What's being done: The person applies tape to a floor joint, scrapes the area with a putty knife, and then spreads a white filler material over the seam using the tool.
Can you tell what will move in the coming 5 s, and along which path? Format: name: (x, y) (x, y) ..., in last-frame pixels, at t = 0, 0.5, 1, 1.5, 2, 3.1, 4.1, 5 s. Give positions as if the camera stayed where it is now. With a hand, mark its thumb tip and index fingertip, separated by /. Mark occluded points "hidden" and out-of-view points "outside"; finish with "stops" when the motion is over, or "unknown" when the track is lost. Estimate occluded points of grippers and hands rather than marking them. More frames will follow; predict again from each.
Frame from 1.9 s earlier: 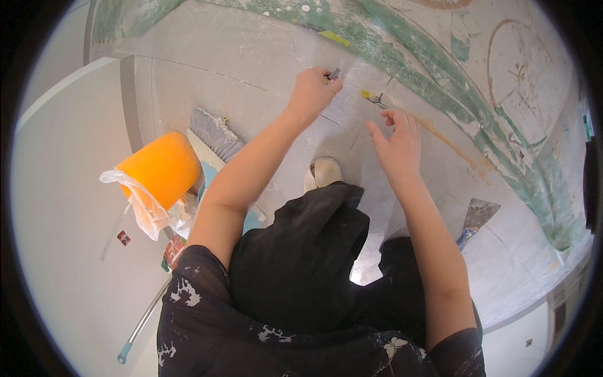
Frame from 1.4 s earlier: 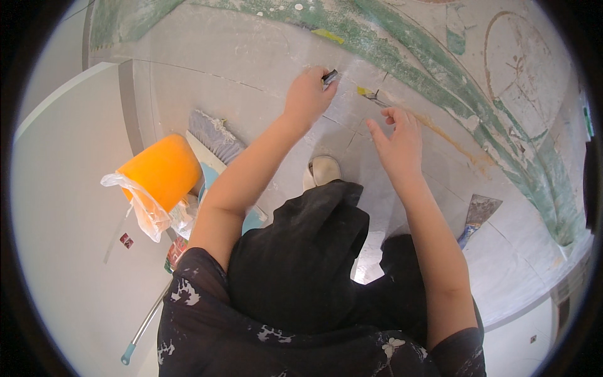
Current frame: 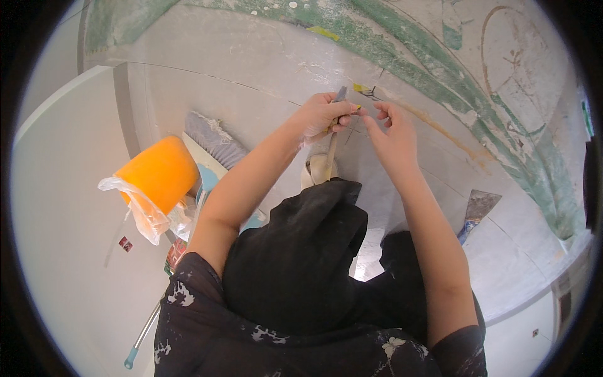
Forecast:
bunch of gray and yellow tape scraps: (335, 121) (323, 112) (322, 117) (332, 120) (344, 121) (340, 123) (363, 100) (348, 103)
gray tape strip with a yellow end: (365, 90) (361, 88) (369, 91) (396, 108) (438, 136) hidden hidden hidden
left hand: (354, 105)/(356, 107) (334, 97)/(341, 96) (340, 98)/(347, 99) (349, 102)/(356, 102) (367, 102)/(372, 103) (361, 100)/(365, 108) (362, 104)/(361, 98) (352, 106)/(350, 100)
right hand: (368, 121)/(378, 108) (365, 94)/(369, 86) (374, 96)/(377, 93) (408, 118)/(413, 117) (458, 140)/(460, 140) (380, 114)/(385, 108) (378, 94)/(383, 95) (373, 95)/(379, 96)

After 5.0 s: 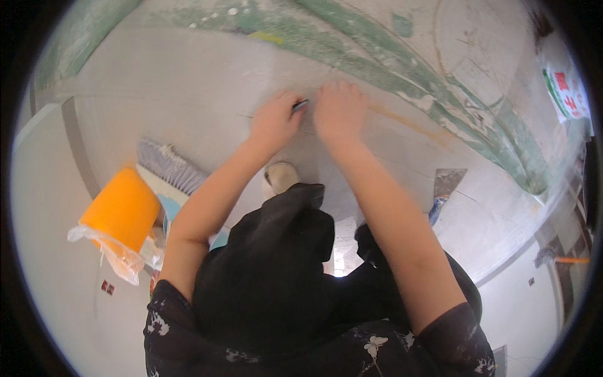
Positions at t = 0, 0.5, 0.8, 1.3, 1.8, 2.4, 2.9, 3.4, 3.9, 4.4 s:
bunch of gray and yellow tape scraps: (299, 106) (293, 102) (303, 102) (305, 107) (305, 106) (305, 108) (305, 107) (310, 106) (316, 103) (322, 105)
left hand: (302, 108)/(300, 103) (302, 104)/(297, 98) (311, 105)/(304, 98) (315, 110)/(307, 103) (315, 108)/(307, 102) (315, 109)/(307, 102) (316, 109)/(308, 102) (319, 107)/(311, 102) (324, 107)/(318, 99) (330, 108)/(328, 98)
right hand: (323, 94)/(330, 93) (334, 100)/(340, 98) (353, 104)/(359, 103) (337, 103)/(341, 102) (346, 102)/(350, 102) (347, 101)/(352, 101) (341, 101)/(347, 99) (360, 110)/(365, 107) (369, 117)/(372, 114) (397, 125)/(402, 126)

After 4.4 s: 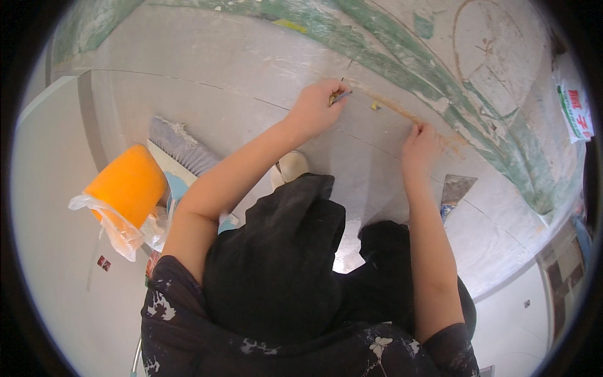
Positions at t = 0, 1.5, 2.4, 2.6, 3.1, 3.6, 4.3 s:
bunch of gray and yellow tape scraps: (338, 97) (349, 125) (345, 115) (348, 114) (346, 114) (344, 115) (343, 118)
left hand: (346, 100)/(345, 91) (356, 131)/(360, 122) (352, 118)/(352, 111) (355, 117)/(354, 110) (353, 118)/(353, 111) (353, 118)/(352, 110) (355, 122)/(350, 117)
right hand: (410, 125)/(415, 127) (365, 129)/(357, 132) (388, 117)/(399, 124) (386, 116)/(397, 121) (384, 116)/(388, 115) (377, 119)/(382, 119) (379, 137)/(378, 134)

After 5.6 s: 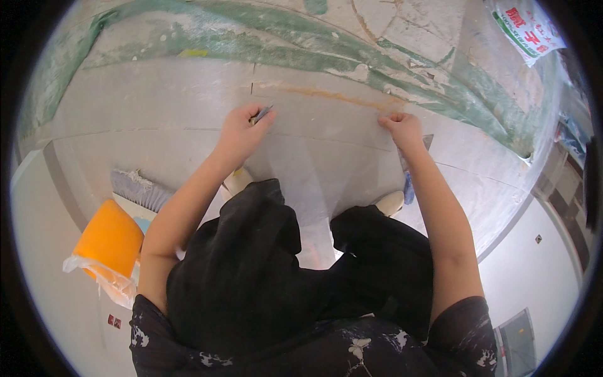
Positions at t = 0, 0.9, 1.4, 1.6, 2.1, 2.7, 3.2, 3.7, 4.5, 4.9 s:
bunch of gray and yellow tape scraps: (259, 116) (262, 116) (260, 118) (260, 118) (255, 124) (266, 107) (279, 113) (269, 129) hidden hidden
putty knife with a blue handle: (421, 156) (421, 156) (421, 156) (421, 156) (421, 156) (406, 161) (454, 92) (451, 51) hidden hidden
left hand: (274, 115)/(269, 120) (274, 116)/(270, 120) (274, 117)/(269, 120) (274, 119)/(266, 124) (265, 104)/(269, 105) (266, 71)/(271, 87) (287, 83)/(294, 88) (276, 100)/(281, 104) unknown
right hand: (379, 120)/(385, 125) (376, 116)/(383, 124) (375, 117)/(382, 124) (374, 119)/(380, 125) (421, 183)/(426, 187) (404, 188)/(413, 183) (437, 116)/(439, 120) (430, 77)/(428, 86) unknown

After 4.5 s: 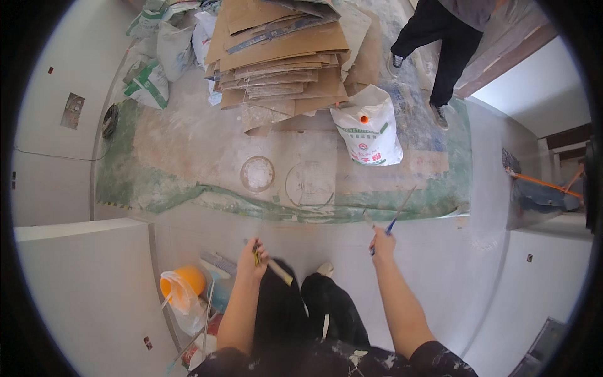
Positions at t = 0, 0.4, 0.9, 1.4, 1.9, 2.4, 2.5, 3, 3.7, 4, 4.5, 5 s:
bunch of gray and yellow tape scraps: (258, 254) (292, 193) (349, 90) (361, 109) (347, 111) (350, 98) (352, 108) (350, 105) hidden hidden hidden hidden
putty knife with a blue handle: (399, 211) (432, 135) (391, 86) (405, 188) (374, 234) (336, 302) (324, 310) (313, 279) (270, 273) (257, 267) (226, 281) (233, 286)
left hand: (252, 238)/(256, 239) (286, 170)/(289, 172) (356, 89)/(352, 97) (360, 103)/(356, 107) (355, 99)/(354, 103) (360, 94)/(348, 91) (361, 103)/(349, 100) (357, 101)/(350, 98) (366, 97)/(363, 92) (360, 92)/(368, 83) (349, 183)/(375, 165) (359, 171)/(377, 153)
right hand: (376, 228)/(376, 231) (409, 164)/(409, 168) (384, 116)/(384, 121) (381, 219)/(381, 224) (351, 245)/(346, 251) (309, 302)/(302, 306) (299, 303)/(292, 307) (293, 272)/(286, 277) (257, 264)/(248, 266) (245, 259)/(237, 260) (214, 270)/(210, 269) (223, 272)/(219, 271)

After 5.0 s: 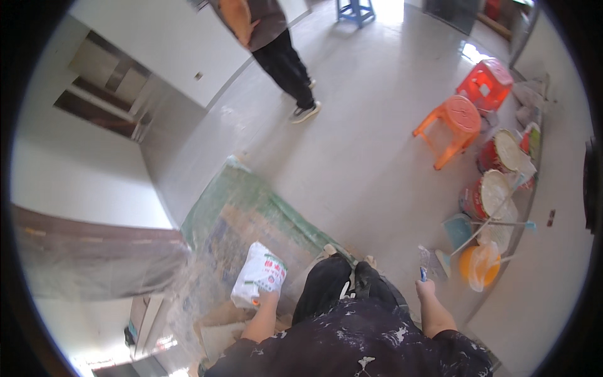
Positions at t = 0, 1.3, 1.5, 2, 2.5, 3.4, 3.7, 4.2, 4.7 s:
putty knife with a blue handle: (424, 263) (410, 150) (391, 164) (368, 154) (347, 146) (193, 164) (160, 199) (147, 243) (131, 286)
left hand: (277, 288)/(261, 285) (276, 283)/(271, 277) (271, 273)/(263, 273) (289, 309)/(278, 317) (256, 283)/(251, 290) (232, 292)/(239, 301) (235, 292)/(239, 298) (197, 308)/(206, 312) (190, 324)/(199, 327)
right hand: (418, 282)/(420, 284) (408, 170)/(412, 174) (397, 180)/(402, 181) (413, 195)/(416, 198) (352, 160)/(358, 160) (200, 160)/(206, 158) (170, 205)/(174, 199) (149, 240)/(150, 234) (130, 281)/(130, 277)

